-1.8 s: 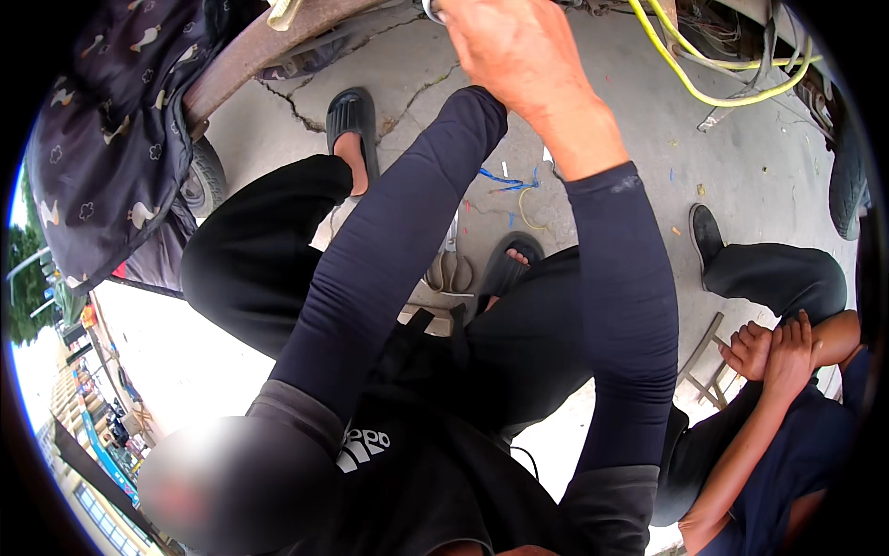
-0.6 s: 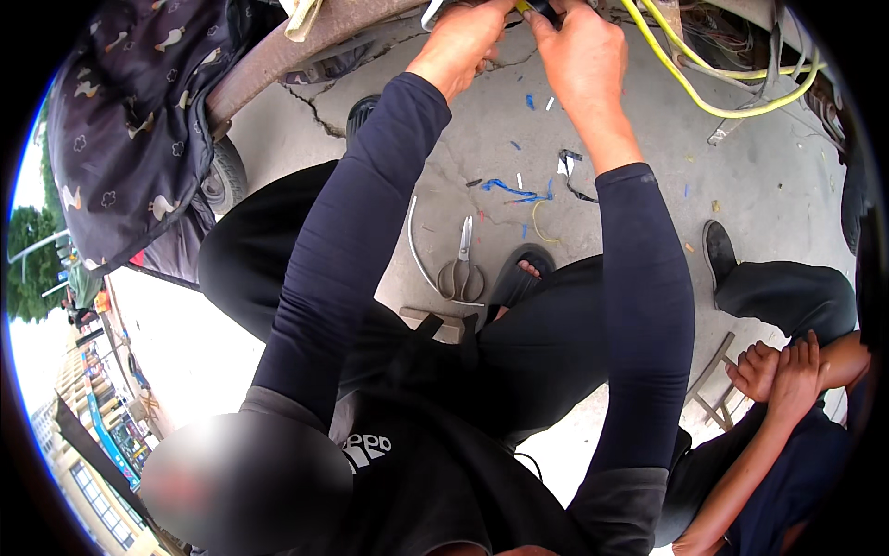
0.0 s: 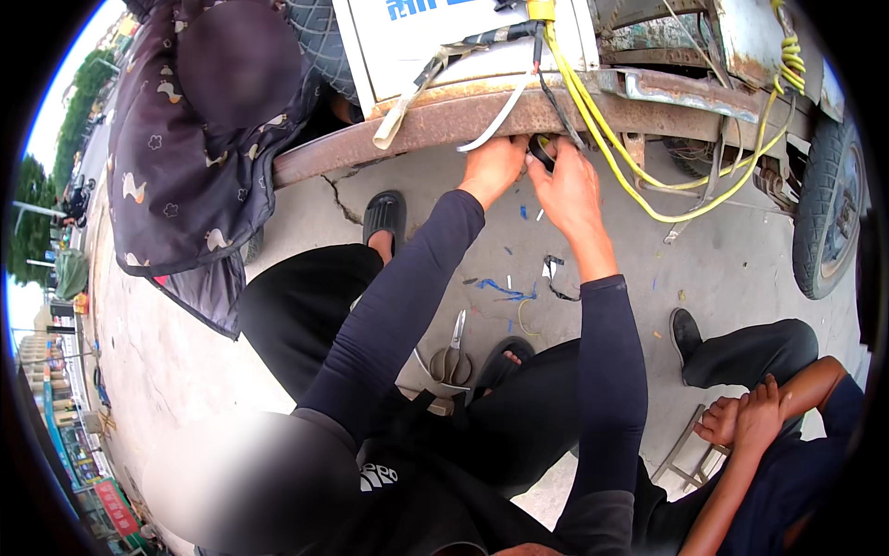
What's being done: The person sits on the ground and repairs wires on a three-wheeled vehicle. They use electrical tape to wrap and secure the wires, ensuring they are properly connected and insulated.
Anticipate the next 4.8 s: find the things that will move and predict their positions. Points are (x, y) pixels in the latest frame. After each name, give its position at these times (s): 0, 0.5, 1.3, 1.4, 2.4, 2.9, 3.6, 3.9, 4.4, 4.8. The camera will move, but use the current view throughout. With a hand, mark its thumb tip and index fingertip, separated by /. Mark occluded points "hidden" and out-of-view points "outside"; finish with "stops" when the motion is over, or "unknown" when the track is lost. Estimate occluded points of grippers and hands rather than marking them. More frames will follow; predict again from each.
black electrical tape roll with yellow core: (542, 150) (486, 190) (402, 322) (413, 310) (283, 488) outside (476, 100) (481, 56) (486, 61) (502, 68)
left hand: (531, 138)/(525, 139) (472, 150)/(485, 144) (476, 159)/(489, 178) (467, 154)/(481, 174) (391, 341)/(397, 306) (194, 537)/(178, 533) (447, 79)/(453, 79) (443, 31)/(467, 51) (463, 62)/(465, 64) (476, 40)/(479, 55)
right hand: (530, 156)/(553, 151) (470, 154)/(488, 162) (372, 309)/(405, 304) (379, 300)/(413, 296) (269, 515)/(289, 421) (217, 549)/outside (436, 122)/(511, 47) (448, 77)/(504, 23) (454, 64)/(486, 28) (497, 72)/(496, 72)

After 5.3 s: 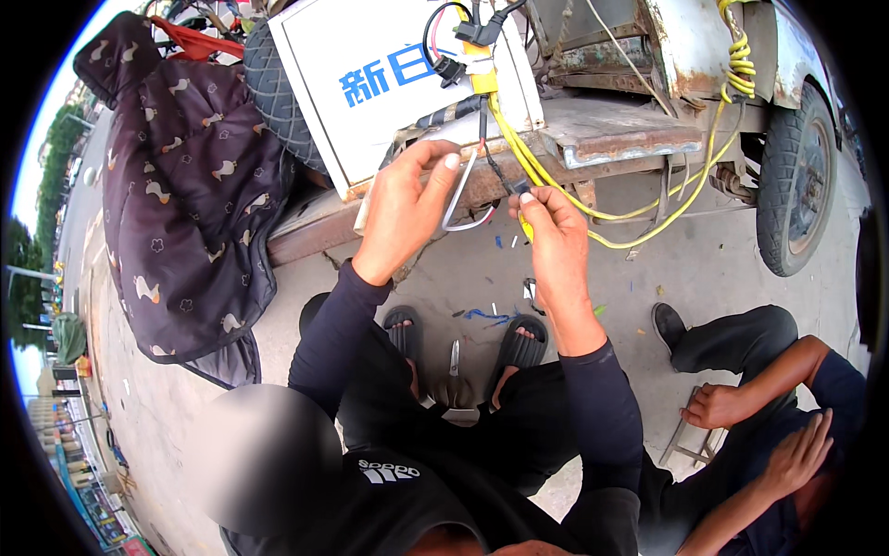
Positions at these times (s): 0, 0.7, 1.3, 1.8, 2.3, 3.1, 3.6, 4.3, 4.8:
black electrical tape roll with yellow core: (525, 220) (503, 218) (513, 220) hidden hidden (433, 241) (427, 220) (424, 199) (440, 196)
white cable spliced to black wire: (453, 206) (452, 209) (445, 212) (437, 220) (433, 220) (432, 204) (440, 211) (448, 227) (490, 163)
left hand: (460, 162)/(457, 161) (485, 165)/(484, 180) (471, 159)/(484, 164) (472, 146)/(481, 168) (492, 146)/(489, 173) (379, 188)/(399, 198) (376, 184)/(393, 188) (385, 177)/(392, 177) (405, 184)/(403, 188)
right hand: (522, 199)/(514, 201) (502, 205)/(498, 204) (508, 193)/(501, 196) (499, 198)/(498, 199) (509, 198)/(508, 201) (403, 213)/(405, 213) (397, 187)/(399, 192) (401, 160)/(400, 171) (409, 158)/(419, 181)

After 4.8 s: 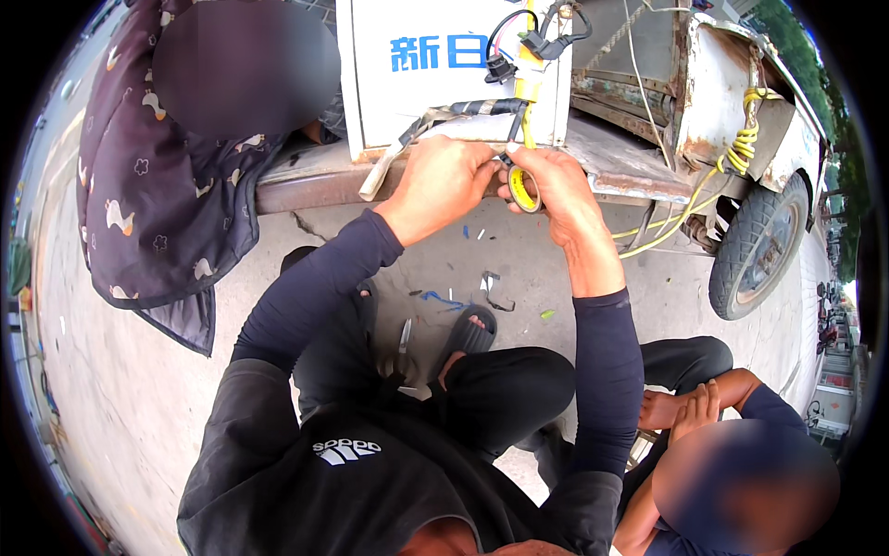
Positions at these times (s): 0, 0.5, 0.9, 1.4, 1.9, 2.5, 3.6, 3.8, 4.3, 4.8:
black electrical tape roll with yellow core: (524, 188) (490, 163) (516, 168) (511, 150) (509, 149) (523, 154) (447, 115) (436, 110) (502, 134) (509, 153)
white cable spliced to black wire: (497, 158) (514, 172) (456, 197) (465, 180) (456, 184) (454, 185) (458, 137) (458, 150) (458, 181) (460, 188)
left hand: (490, 167)/(483, 169) (511, 177)/(495, 197) (513, 133)/(505, 153) (522, 126)/(504, 145) (514, 125)/(493, 145) (498, 132)/(497, 147) (457, 146)/(452, 128) (454, 139)/(455, 116) (498, 122)/(496, 110) (503, 125)/(502, 131)
right hand: (510, 147)/(503, 168) (539, 157)/(530, 152) (513, 182)/(535, 160) (527, 154)/(543, 140) (522, 148)/(536, 134) (527, 163)/(534, 151) (419, 105)/(431, 94) (417, 77)/(418, 69) (493, 155)/(516, 145) (514, 159)/(532, 151)

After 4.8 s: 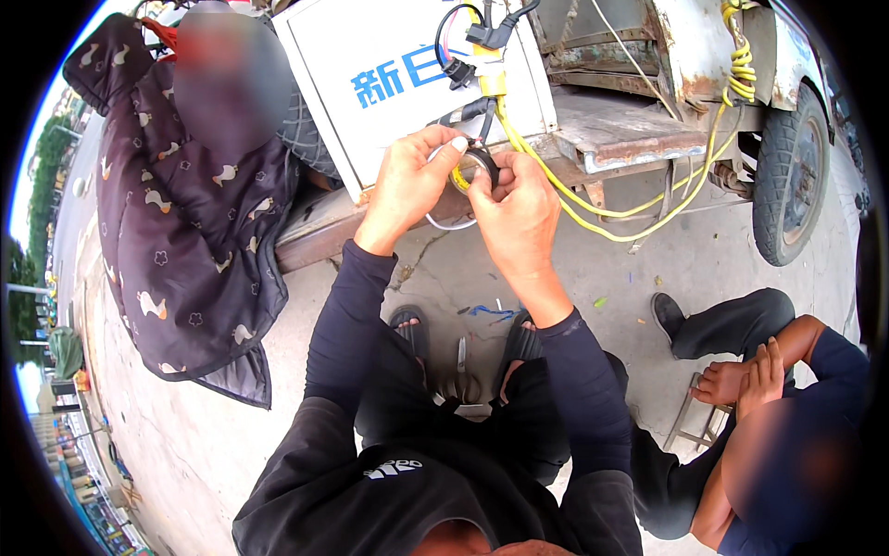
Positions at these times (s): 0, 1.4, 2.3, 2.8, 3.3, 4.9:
black electrical tape roll with yellow core: (474, 171) hidden (453, 124) (474, 121) (511, 164) (420, 153)
white cable spliced to black wire: (435, 221) hidden hidden hidden (457, 219) (436, 174)
left hand: (459, 143)/(464, 147) (429, 184)/(424, 189) (449, 171)/(449, 137) (495, 150)/(480, 138) (497, 136)/(502, 165) (437, 180)/(424, 175)
right hand: (482, 176)/(499, 160) (402, 159)/(392, 147) (490, 151)/(492, 138) (493, 176)/(502, 155) (510, 170)/(517, 158) (385, 143)/(390, 136)

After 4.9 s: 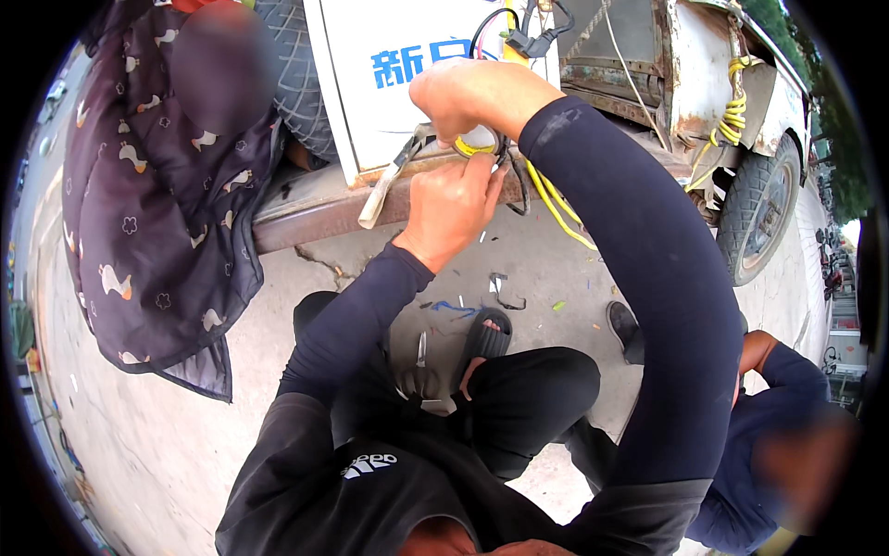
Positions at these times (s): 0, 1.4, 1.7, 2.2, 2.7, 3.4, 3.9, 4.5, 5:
black electrical tape roll with yellow core: (476, 140) (552, 169) (566, 169) (551, 149) (533, 156) (518, 179) (452, 164) (475, 188) (503, 187)
white cable spliced to black wire: (497, 164) (514, 212) (516, 209) (492, 192) (482, 182) (471, 157) (467, 161) (460, 168) (458, 261)
left hand: (496, 171)/(487, 163) (538, 157)/(545, 136) (557, 147)/(546, 147) (528, 140)/(527, 145) (505, 140)/(502, 143) (491, 153)/(488, 150) (457, 184)/(454, 176) (460, 192)/(467, 168) (495, 184)/(503, 165)
right hand: (443, 123)/(445, 117) (562, 165)/(559, 164) (592, 145)/(553, 154) (562, 127)/(534, 139) (534, 140)/(517, 147) (519, 165)/(506, 163) (415, 151)/(469, 172) (494, 201)/(495, 187) (507, 193)/(520, 185)

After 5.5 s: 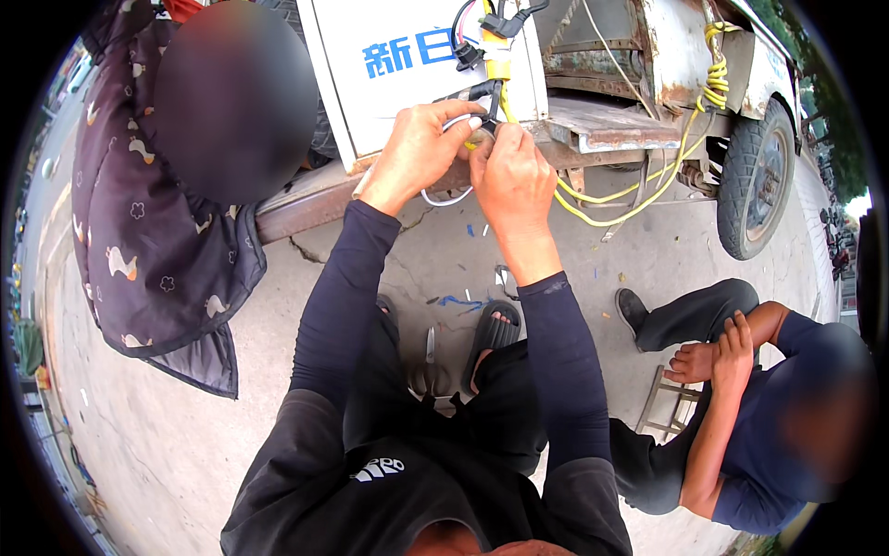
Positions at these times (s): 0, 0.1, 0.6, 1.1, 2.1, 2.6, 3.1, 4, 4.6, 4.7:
black electrical tape roll with yellow core: (478, 142) (477, 151) (513, 161) (516, 152) (461, 134) (433, 126) (511, 166) (530, 183) hidden hidden
white cable spliced to black wire: (433, 200) (433, 202) (449, 225) (456, 215) (438, 226) (428, 232) (476, 200) (480, 236) hidden hidden
left hand: (468, 122)/(476, 112) (466, 126)/(473, 116) (498, 137)/(500, 136) (499, 140)/(503, 136) (480, 155)/(484, 149) (459, 135)/(446, 175) (499, 134)/(503, 164) (513, 162)/(504, 186) (486, 192)/(482, 195) (491, 196)/(481, 196)
right hand: (490, 141)/(502, 139) (493, 146)/(508, 139) (513, 170)/(528, 152) (524, 125)/(516, 147) (473, 139)/(496, 154) (491, 147)/(472, 139) (507, 173)/(519, 151) (531, 185)/(549, 170) (492, 195)/(485, 167) (463, 183)/(449, 156)

